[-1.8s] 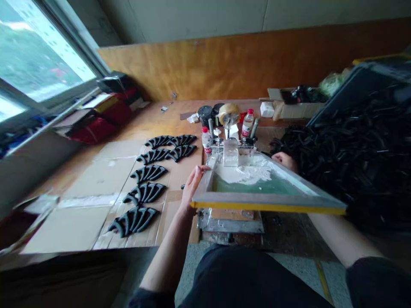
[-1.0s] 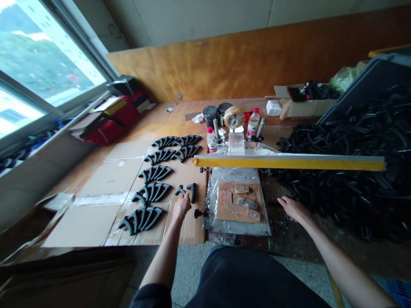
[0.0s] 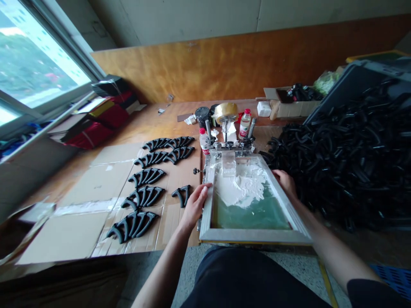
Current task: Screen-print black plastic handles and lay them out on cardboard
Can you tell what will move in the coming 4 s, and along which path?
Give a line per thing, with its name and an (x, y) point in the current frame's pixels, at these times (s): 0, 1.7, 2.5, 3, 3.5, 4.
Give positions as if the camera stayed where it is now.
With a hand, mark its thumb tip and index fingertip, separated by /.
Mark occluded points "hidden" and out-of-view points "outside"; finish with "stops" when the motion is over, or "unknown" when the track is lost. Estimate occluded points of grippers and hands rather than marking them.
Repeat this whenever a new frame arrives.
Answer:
aluminium screen-printing frame with yellow edge: (245, 197) (258, 153) (256, 159) (256, 159) (247, 196) (241, 195)
ink-covered squeegee: (229, 163) (229, 163) (229, 163) (229, 163) (229, 163) (232, 183)
black plastic handle: hidden (238, 195) (170, 203) (172, 202) (177, 200) (177, 200)
black plastic handle: hidden hidden (287, 191) (236, 195) hidden hidden
left hand: (208, 188)/(211, 185) (196, 158)/(203, 153) (176, 199)/(181, 207) (189, 179)/(190, 183) (205, 188)/(211, 188) (214, 202)/(211, 195)

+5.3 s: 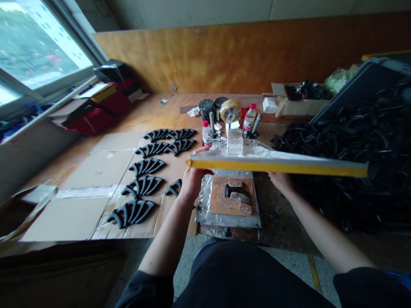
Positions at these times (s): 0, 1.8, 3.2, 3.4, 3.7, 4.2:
aluminium screen-printing frame with yellow edge: (258, 161) (246, 190) (242, 191) (248, 186) (263, 150) (251, 155)
ink-covered squeegee: (234, 141) (234, 141) (233, 168) (235, 138) stops
black plastic handle: hidden hidden hidden hidden (235, 189) (195, 200)
left hand: (196, 152)/(208, 152) (206, 186)/(211, 184) (212, 195)/(209, 187) (200, 173)/(210, 177) (198, 147)/(207, 147) (200, 197)/(209, 203)
right hand: (264, 167)/(263, 168) (269, 175)/(261, 174) (232, 172)/(228, 161) (267, 148)/(264, 146) (246, 186)/(248, 185) (206, 202)/(207, 203)

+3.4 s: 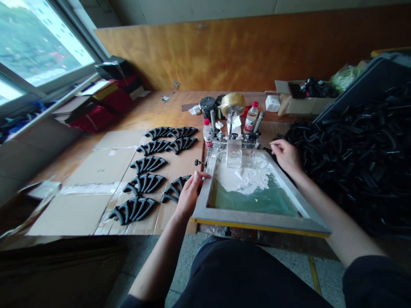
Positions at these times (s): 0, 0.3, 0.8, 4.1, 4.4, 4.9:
aluminium screen-printing frame with yellow edge: (248, 187) (263, 151) (256, 153) stops
black plastic handle: hidden (236, 189) (195, 200) hidden hidden hidden
left hand: (199, 173)/(210, 177) (198, 147)/(207, 146) (200, 196)/(208, 203) unknown
right hand: (268, 148)/(266, 146) (246, 186)/(249, 185) (206, 201)/(207, 202) (335, 211)/(333, 215) (358, 218)/(359, 215) (309, 193)/(317, 194)

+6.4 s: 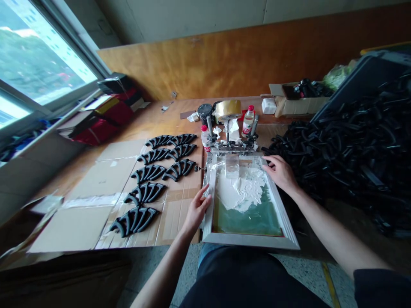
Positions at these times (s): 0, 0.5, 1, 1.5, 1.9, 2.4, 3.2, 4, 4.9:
aluminium screen-printing frame with yellow edge: (245, 198) (240, 195) (241, 196) (257, 158) (255, 156) (255, 156) (246, 196) (241, 194) (261, 157)
ink-covered squeegee: (232, 167) (233, 200) (236, 202) (232, 142) (232, 142) (232, 142) (232, 142) (239, 197) (233, 140)
black plastic handle: hidden hidden hidden (236, 194) (225, 202) (190, 197) stops
black plastic handle: hidden hidden hidden hidden hidden (274, 183) hidden hidden (239, 195)
left hand: (211, 195)/(209, 187) (214, 200)/(210, 190) (215, 199)/(210, 189) (194, 156)/(204, 153) (231, 199)/(237, 205) (194, 199)/(192, 205) (205, 185)/(210, 183) (214, 200)/(211, 192) unknown
right hand: (262, 167)/(260, 159) (239, 197)/(237, 201) (236, 200)/(232, 201) (268, 159)/(267, 163) (233, 202)/(233, 203) (274, 187)/(270, 185) (263, 171)/(263, 171) (240, 199)/(239, 202) (262, 168)/(264, 169)

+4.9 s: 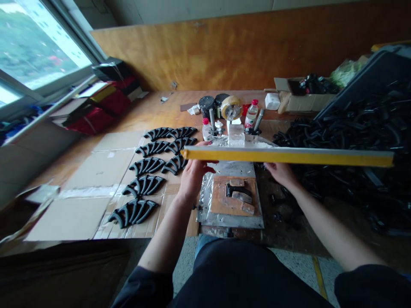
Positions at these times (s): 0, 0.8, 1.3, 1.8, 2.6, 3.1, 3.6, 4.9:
aluminium screen-printing frame with yellow edge: (263, 153) (255, 151) (261, 148) (244, 193) (241, 190) (243, 190) (257, 162) (261, 145)
ink-covered squeegee: (236, 136) (236, 136) (236, 136) (236, 136) (239, 199) (237, 188) (235, 142) (235, 142)
black plastic handle: (239, 190) hidden hidden (184, 199) stops
black plastic handle: hidden (278, 177) (239, 191) hidden hidden hidden (178, 204) (178, 204)
right hand: (264, 164)/(266, 165) (278, 181)/(272, 178) (245, 187)/(238, 182) (273, 168)/(269, 167) (245, 199)/(241, 201) (235, 193)/(231, 190) (268, 161)/(266, 164) (238, 192)/(229, 189)

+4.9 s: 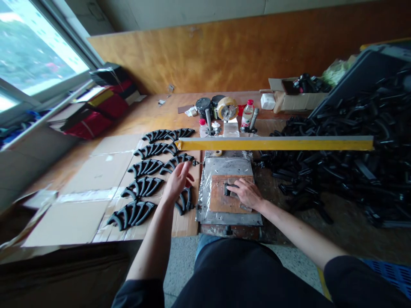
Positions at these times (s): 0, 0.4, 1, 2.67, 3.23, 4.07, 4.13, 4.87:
aluminium screen-printing frame with yellow edge: (257, 143) (246, 184) (238, 187) (254, 144) (254, 144) (242, 189) (238, 189) (236, 187)
ink-covered squeegee: (231, 130) (231, 130) (230, 189) (231, 132) (231, 132) (231, 132) (231, 132) (239, 193)
black plastic handle: (231, 189) hidden hidden hidden (168, 209) stops
left hand: (187, 166)/(191, 168) (197, 176)/(207, 175) (212, 196)/(209, 187) unknown

